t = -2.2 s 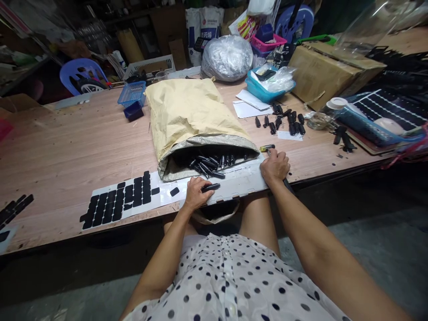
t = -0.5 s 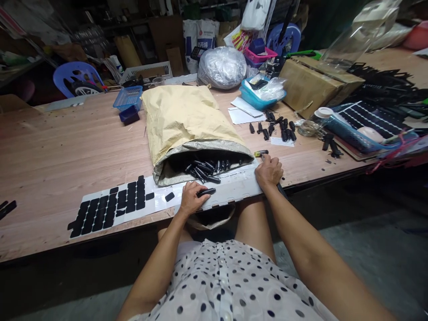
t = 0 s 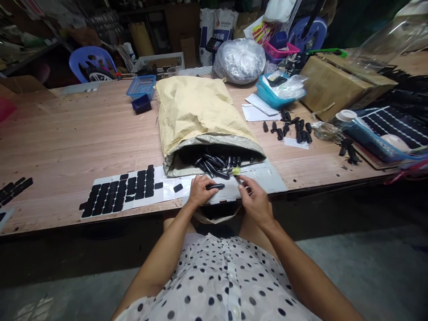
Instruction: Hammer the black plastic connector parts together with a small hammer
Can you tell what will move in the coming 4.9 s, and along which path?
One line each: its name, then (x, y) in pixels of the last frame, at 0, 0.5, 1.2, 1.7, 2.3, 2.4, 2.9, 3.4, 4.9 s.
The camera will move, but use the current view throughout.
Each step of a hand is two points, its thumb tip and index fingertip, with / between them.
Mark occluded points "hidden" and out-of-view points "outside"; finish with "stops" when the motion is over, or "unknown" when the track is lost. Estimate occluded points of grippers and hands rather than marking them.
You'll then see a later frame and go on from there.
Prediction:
small hammer with yellow tip: (240, 181) (227, 187) (275, 163) (273, 161) (273, 160) (272, 160) (272, 160) (274, 160) (253, 174)
black plastic connector part: (215, 186) (215, 186) (213, 186) (226, 219) hidden hidden hidden hidden hidden
black plastic connector part: hidden hidden hidden hidden hidden (195, 162) (190, 177) (211, 185) (217, 186)
left hand: (215, 189)/(217, 186) (215, 189)/(217, 187) (215, 188)/(214, 186) (222, 216)/(225, 212) (205, 183)/(208, 181) (197, 165)/(197, 162) (190, 179)/(192, 176) (210, 188)/(212, 184) (215, 189)/(217, 184)
right hand: (242, 184)/(237, 176) (230, 193)/(222, 185) (277, 168)/(274, 161) (273, 167)/(272, 160) (273, 167)/(272, 161) (272, 167)/(272, 161) (272, 166)/(271, 161) (274, 167)/(274, 160) (253, 178)/(247, 168)

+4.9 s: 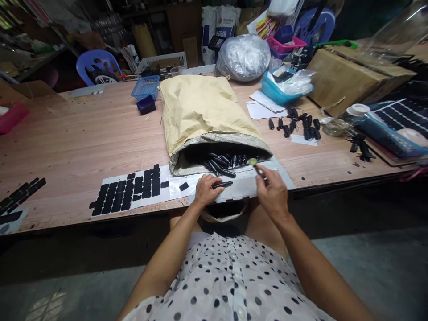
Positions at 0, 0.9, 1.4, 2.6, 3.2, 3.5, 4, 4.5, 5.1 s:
small hammer with yellow tip: (259, 172) (274, 157) (275, 159) (284, 161) (233, 189) (235, 188) (280, 159) stops
black plastic connector part: hidden hidden (202, 166) (222, 185) (220, 185) (221, 185) (223, 185) (233, 208) hidden
left hand: (221, 188)/(222, 183) (222, 212)/(226, 208) (197, 167)/(203, 164) (218, 187)/(219, 183) (220, 186)/(223, 183) (221, 186)/(223, 183) (220, 187)/(222, 184) (224, 207)/(228, 202) (199, 174)/(203, 170)
right hand: (260, 176)/(253, 166) (275, 164)/(274, 158) (273, 164)/(273, 158) (280, 168)/(279, 159) (234, 194)/(226, 185) (237, 193)/(228, 184) (280, 167)/(276, 158) (279, 166)/(278, 159) (277, 166)/(276, 158)

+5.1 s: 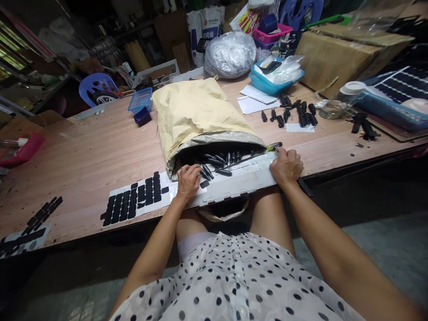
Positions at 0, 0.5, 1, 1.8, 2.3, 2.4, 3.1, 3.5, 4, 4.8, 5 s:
small hammer with yellow tip: (276, 151) (276, 150) (283, 152) (225, 188) (250, 171) (271, 158) (279, 150) (278, 149) (277, 150) (269, 159) (236, 180)
black plastic connector part: (204, 175) (208, 174) (220, 185) (216, 184) (221, 183) (221, 184) (233, 201) hidden hidden hidden hidden
black plastic connector part: (208, 171) (208, 171) (208, 171) (208, 171) (208, 171) (208, 171) (208, 171) (208, 171) (208, 174) (219, 182) (219, 182)
left hand: (198, 176)/(202, 172) (203, 177)/(204, 175) (219, 188)/(218, 184) (221, 186)/(221, 183) (221, 187)/(221, 184) (221, 187)/(221, 185) (227, 202)/(227, 199) (221, 213)/(222, 209) (203, 176)/(202, 170) (219, 184)/(218, 182) (219, 185)/(218, 182)
right hand: (276, 158)/(275, 150) (276, 158)/(275, 151) (279, 161)/(277, 151) (231, 191)/(221, 183) (252, 176)/(244, 166) (269, 164)/(264, 154) (279, 157)/(278, 150) (278, 157)/(276, 150) (277, 157)/(276, 149) (266, 165)/(263, 155) (238, 183)/(232, 176)

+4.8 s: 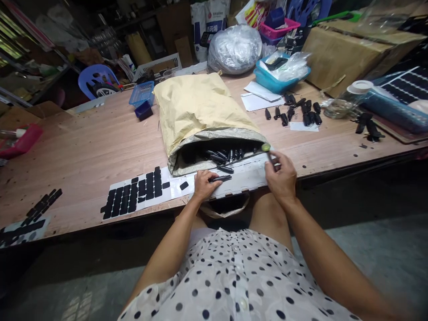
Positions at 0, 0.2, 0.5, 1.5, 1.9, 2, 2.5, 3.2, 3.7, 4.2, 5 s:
small hammer with yellow tip: (271, 158) (237, 177) (231, 182) (261, 163) (284, 148) (284, 148) (281, 148) (280, 148) (280, 147) (247, 171) (235, 180)
black plastic connector part: (225, 169) (225, 169) (225, 169) (225, 169) (225, 169) (225, 169) (225, 169) (224, 170) (218, 179) stops
left hand: (219, 182)/(219, 179) (220, 182)/(219, 179) (222, 183)/(220, 179) (222, 183)/(221, 181) (221, 183)/(219, 180) (221, 184)/(219, 181) (217, 211)/(218, 206) (219, 173)/(221, 170) (216, 181)/(218, 178) (221, 183)/(222, 179) (223, 182)/(224, 178)
right hand: (267, 163)/(265, 154) (239, 181)/(233, 173) (232, 185)/(225, 178) (259, 168)/(254, 157) (284, 156)/(283, 147) (283, 155)/(282, 147) (282, 155)/(281, 147) (279, 154)/(279, 147) (281, 154)/(279, 147) (248, 175)/(243, 167) (237, 184)/(228, 177)

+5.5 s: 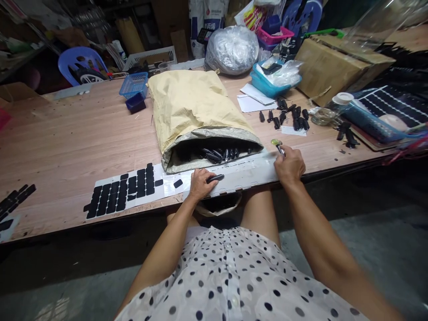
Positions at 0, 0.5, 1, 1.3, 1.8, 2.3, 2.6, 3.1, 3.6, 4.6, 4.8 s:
small hammer with yellow tip: (280, 150) (275, 149) (274, 148) (273, 148) (273, 149) (275, 148) (279, 150) (224, 179) (229, 180) (276, 149) (275, 150)
black plastic connector part: (215, 178) (228, 202) hidden hidden hidden hidden hidden hidden hidden hidden hidden
black plastic connector part: hidden hidden hidden hidden (210, 159) (214, 177) (217, 176) (215, 176) (216, 176) (224, 209) hidden
left hand: (215, 181)/(217, 177) (224, 204)/(226, 200) (210, 203)/(211, 199) (215, 185)/(218, 184) (210, 162)/(210, 159) (213, 180)/(214, 176) (215, 179)/(216, 176) (216, 178)/(216, 176) (216, 178)/(217, 176) (220, 210)/(222, 208) (210, 210)/(213, 202)
right hand: (279, 156)/(277, 148) (275, 154)/(274, 149) (274, 154)/(273, 148) (273, 154)/(273, 149) (272, 154)/(272, 148) (274, 154)/(273, 148) (277, 158)/(276, 149) (226, 183)/(218, 175) (231, 183)/(223, 175) (275, 156)/(274, 150) (275, 156)/(274, 150)

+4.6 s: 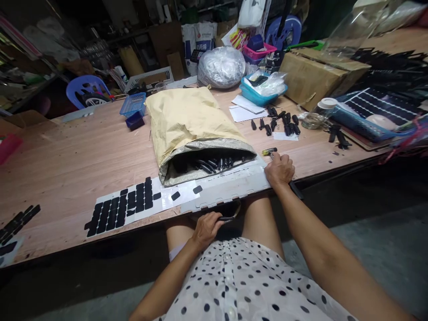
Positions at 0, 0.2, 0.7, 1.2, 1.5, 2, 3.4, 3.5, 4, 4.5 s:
small hammer with yellow tip: (272, 155) (270, 156) (269, 156) (270, 155) (276, 155) (225, 189) (269, 156) stops
black plastic connector part: hidden hidden (199, 162) (212, 186) (214, 187) (213, 187) (223, 203) (225, 215) hidden hidden
left hand: (221, 221)/(222, 218) (211, 220)/(214, 212) (195, 164)/(201, 158) (208, 189)/(211, 186) (213, 190)/(213, 186) (215, 190)/(215, 186) (217, 204)/(219, 201) (222, 217)/(224, 214) (212, 221)/(215, 211) (188, 157)/(185, 158)
right hand: (271, 162)/(270, 155) (271, 162)/(269, 156) (269, 162)/(268, 156) (270, 162)/(269, 155) (276, 162)/(274, 153) (225, 194)/(217, 185) (270, 162)/(268, 156) stops

